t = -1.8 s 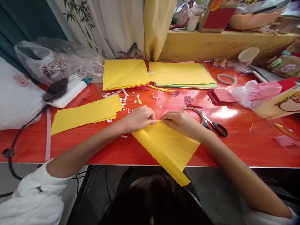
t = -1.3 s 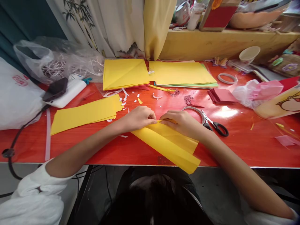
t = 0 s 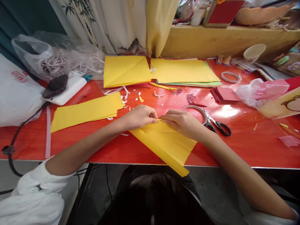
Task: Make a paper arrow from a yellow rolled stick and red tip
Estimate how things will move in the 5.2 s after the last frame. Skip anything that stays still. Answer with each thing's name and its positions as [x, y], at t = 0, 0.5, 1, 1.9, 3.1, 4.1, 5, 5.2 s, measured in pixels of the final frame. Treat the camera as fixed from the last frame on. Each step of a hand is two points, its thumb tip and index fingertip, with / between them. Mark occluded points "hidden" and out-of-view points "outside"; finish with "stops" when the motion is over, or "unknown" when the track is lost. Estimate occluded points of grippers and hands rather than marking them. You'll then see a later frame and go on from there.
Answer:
yellow paper sheet rolled into a stick: [165, 141] [165, 141] [164, 141] [161, 141] [158, 143] [156, 143] stops
left hand: [159, 121]/[157, 122] [156, 124]/[154, 126] [157, 122]/[157, 124] [158, 122]/[157, 124] [155, 125]/[155, 126] [155, 126]/[152, 129] stops
right hand: [166, 120]/[159, 121] [164, 121]/[161, 123] [165, 120]/[162, 122] [164, 120]/[161, 121] [162, 123]/[158, 123] stops

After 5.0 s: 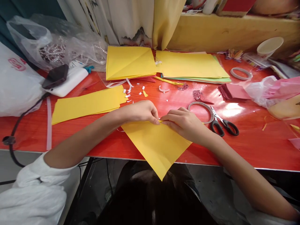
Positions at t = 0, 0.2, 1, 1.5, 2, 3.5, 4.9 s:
yellow paper sheet rolled into a stick: [159, 139] [159, 138] [160, 138] [160, 137] [159, 137] [159, 133] [159, 132]

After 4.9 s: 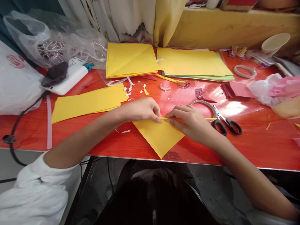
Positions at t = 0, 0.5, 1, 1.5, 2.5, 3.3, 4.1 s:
yellow paper sheet rolled into a stick: [160, 131] [161, 129] [160, 128] [162, 126] [161, 126] [162, 124] [161, 122]

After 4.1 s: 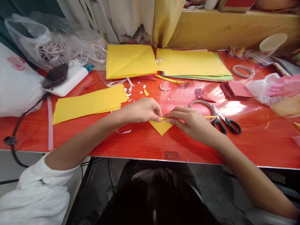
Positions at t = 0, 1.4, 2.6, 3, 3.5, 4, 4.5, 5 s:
yellow paper sheet rolled into a stick: [162, 122] [164, 117] [171, 111] [170, 106] [169, 107] [168, 115] [163, 97] [174, 92]
thin white tape roll: [203, 111] [203, 111] [203, 111] [203, 111] [203, 111] [203, 111] [202, 111] [191, 101]
left hand: [162, 121]/[160, 122] [162, 118]/[162, 119] [167, 109]/[165, 112] [166, 109]/[166, 105] [166, 106]/[164, 110] [172, 116]/[166, 121] [163, 98]/[162, 102] [176, 90]/[176, 94]
right hand: [169, 119]/[164, 119] [171, 116]/[168, 117] [174, 111]/[175, 122] [175, 110]/[174, 113] [177, 112]/[173, 112] [177, 115]/[172, 114] [194, 118]/[198, 115] [210, 97]/[209, 103]

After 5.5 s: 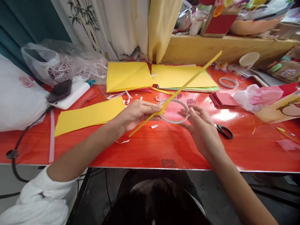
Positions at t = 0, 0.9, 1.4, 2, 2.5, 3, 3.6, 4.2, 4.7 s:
yellow paper sheet rolled into a stick: [162, 110] [162, 110] [160, 105] [164, 123] [159, 111] [159, 112] [163, 119] [164, 121] [166, 124]
thin white tape roll: [173, 111] [176, 116] [176, 113] [175, 130] [176, 124] [172, 127] [171, 132] stops
left hand: [163, 109]/[165, 112] [164, 111]/[168, 113] [161, 103]/[164, 108] [168, 122]/[169, 126] [160, 109]/[161, 116] [159, 114]/[162, 121] [164, 118]/[165, 124] [165, 119]/[166, 127] [166, 122]/[170, 126]
right hand: [193, 110]/[188, 106] [190, 109]/[189, 121] [183, 131]/[176, 126] [188, 130]/[183, 143] [187, 134]/[182, 125] [189, 147]/[181, 136] [191, 135]/[180, 128] [190, 135]/[183, 137] [190, 136]/[187, 142]

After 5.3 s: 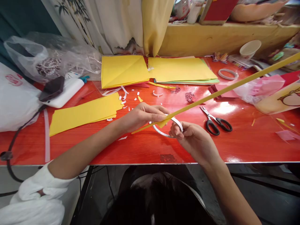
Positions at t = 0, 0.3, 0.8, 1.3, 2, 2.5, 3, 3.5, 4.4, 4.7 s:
yellow paper sheet rolled into a stick: [165, 120] [164, 120] [163, 115] [161, 115] [162, 130] [165, 137] [167, 137] [171, 130] [169, 134] [169, 131]
thin white tape roll: [168, 126] [167, 126] [164, 124] [159, 127] [154, 129] [153, 127] [158, 122] [161, 117] [161, 133] [159, 129]
left hand: [165, 119]/[169, 121] [164, 119]/[169, 121] [163, 114]/[167, 120] [161, 114]/[164, 116] [163, 128]/[165, 132] [169, 137]/[164, 143] [168, 134]/[165, 140] [171, 127]/[170, 135] [174, 131]/[176, 143] [174, 128]/[174, 136]
right hand: [183, 134]/[180, 134] [183, 131]/[179, 133] [174, 134]/[173, 122] [176, 138]/[176, 138] [171, 132]/[171, 138] [167, 129]/[169, 135] [169, 128]/[169, 132] [170, 119]/[171, 124] [181, 131]/[177, 136] [181, 125]/[175, 127]

